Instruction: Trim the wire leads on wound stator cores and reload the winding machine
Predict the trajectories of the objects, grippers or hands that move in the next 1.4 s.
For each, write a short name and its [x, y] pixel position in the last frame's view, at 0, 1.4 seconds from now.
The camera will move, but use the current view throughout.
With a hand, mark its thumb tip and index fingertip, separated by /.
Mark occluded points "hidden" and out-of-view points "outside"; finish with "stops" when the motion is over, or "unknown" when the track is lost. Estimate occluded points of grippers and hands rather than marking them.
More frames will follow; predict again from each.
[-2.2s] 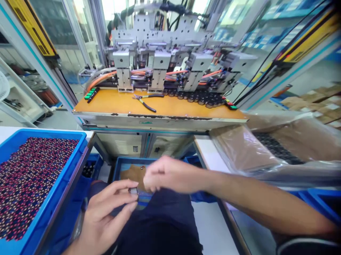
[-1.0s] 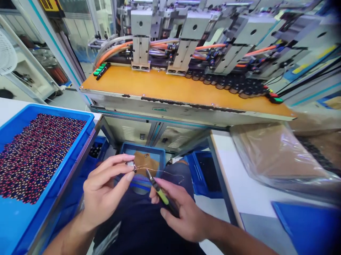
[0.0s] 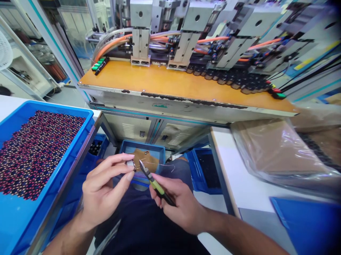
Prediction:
green-and-black cutting pliers: [157, 186] [156, 199]
wound stator core with copper leads: [131, 165] [131, 176]
left hand: [129, 174]/[135, 170] [125, 187]/[114, 176]
right hand: [159, 205]/[142, 177] [168, 223]/[145, 184]

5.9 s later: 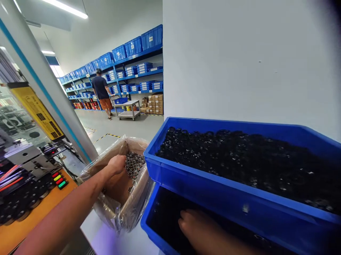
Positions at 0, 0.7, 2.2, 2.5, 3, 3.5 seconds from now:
left hand: [136, 156]/[134, 152] outside unknown
right hand: [190, 229]/[180, 230] [146, 225]/[141, 212] unknown

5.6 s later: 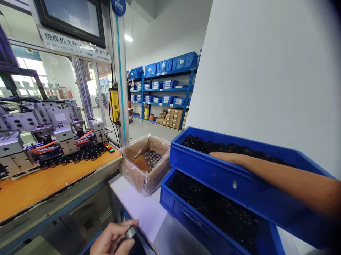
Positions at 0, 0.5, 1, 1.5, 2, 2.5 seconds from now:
bare silver stator core: hidden [121, 240] [119, 239] [146, 245] [145, 250] outside
black plastic end cap: hidden hidden [185, 155] [152, 246] [151, 251] [151, 249]

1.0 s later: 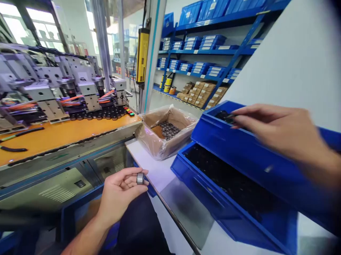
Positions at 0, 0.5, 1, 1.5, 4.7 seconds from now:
bare silver stator core: [140, 178] [164, 188] [163, 191] [168, 197] hidden
black plastic end cap: [230, 119] [172, 189] [170, 193] [169, 191] hidden
left hand: [148, 187]/[143, 171] [174, 200]/[167, 180] [175, 202]/[165, 182] [163, 200]/[168, 189] [181, 124]/[179, 122]
right hand: [223, 125]/[217, 127] [178, 188]/[170, 183] [173, 199]/[169, 188] [177, 198]/[173, 192] [204, 161]/[199, 169]

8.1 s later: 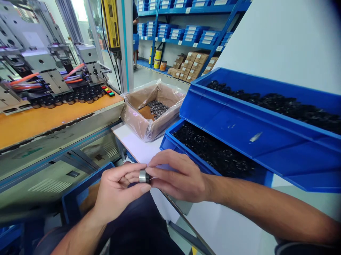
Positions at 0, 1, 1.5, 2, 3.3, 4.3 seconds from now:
bare silver stator core: [143, 176] [148, 177] [126, 172] [127, 169] [145, 176] [152, 175]
black plastic end cap: [148, 177] [148, 172] [134, 171] [123, 169] hidden hidden
black plastic end cap: hidden hidden hidden hidden [151, 178] [152, 171]
left hand: [150, 188]/[147, 165] [153, 182]/[147, 164] [126, 176]/[129, 170] [134, 173]/[131, 165] [153, 187]/[147, 166] [146, 175]/[150, 163]
right hand: [152, 181]/[148, 174] [163, 179]/[152, 173] [220, 87]/[216, 88] [225, 102]/[233, 110] [156, 182]/[152, 175] [157, 177]/[152, 171]

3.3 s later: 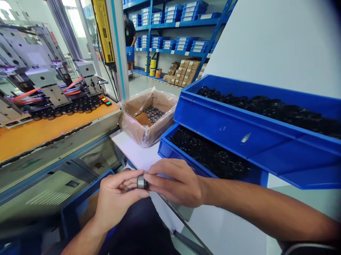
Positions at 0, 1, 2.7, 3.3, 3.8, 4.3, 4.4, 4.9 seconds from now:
black plastic end cap: [146, 183] [146, 176] hidden hidden hidden hidden hidden hidden
left hand: [149, 192]/[142, 171] [141, 180]/[145, 169] [127, 106]/[124, 103] unknown
right hand: [151, 187]/[146, 180] [152, 182]/[145, 176] [195, 147]/[191, 155] [192, 151]/[186, 156] [192, 147]/[186, 149] [193, 145]/[187, 149] [192, 145]/[187, 149] [186, 144]/[182, 146]

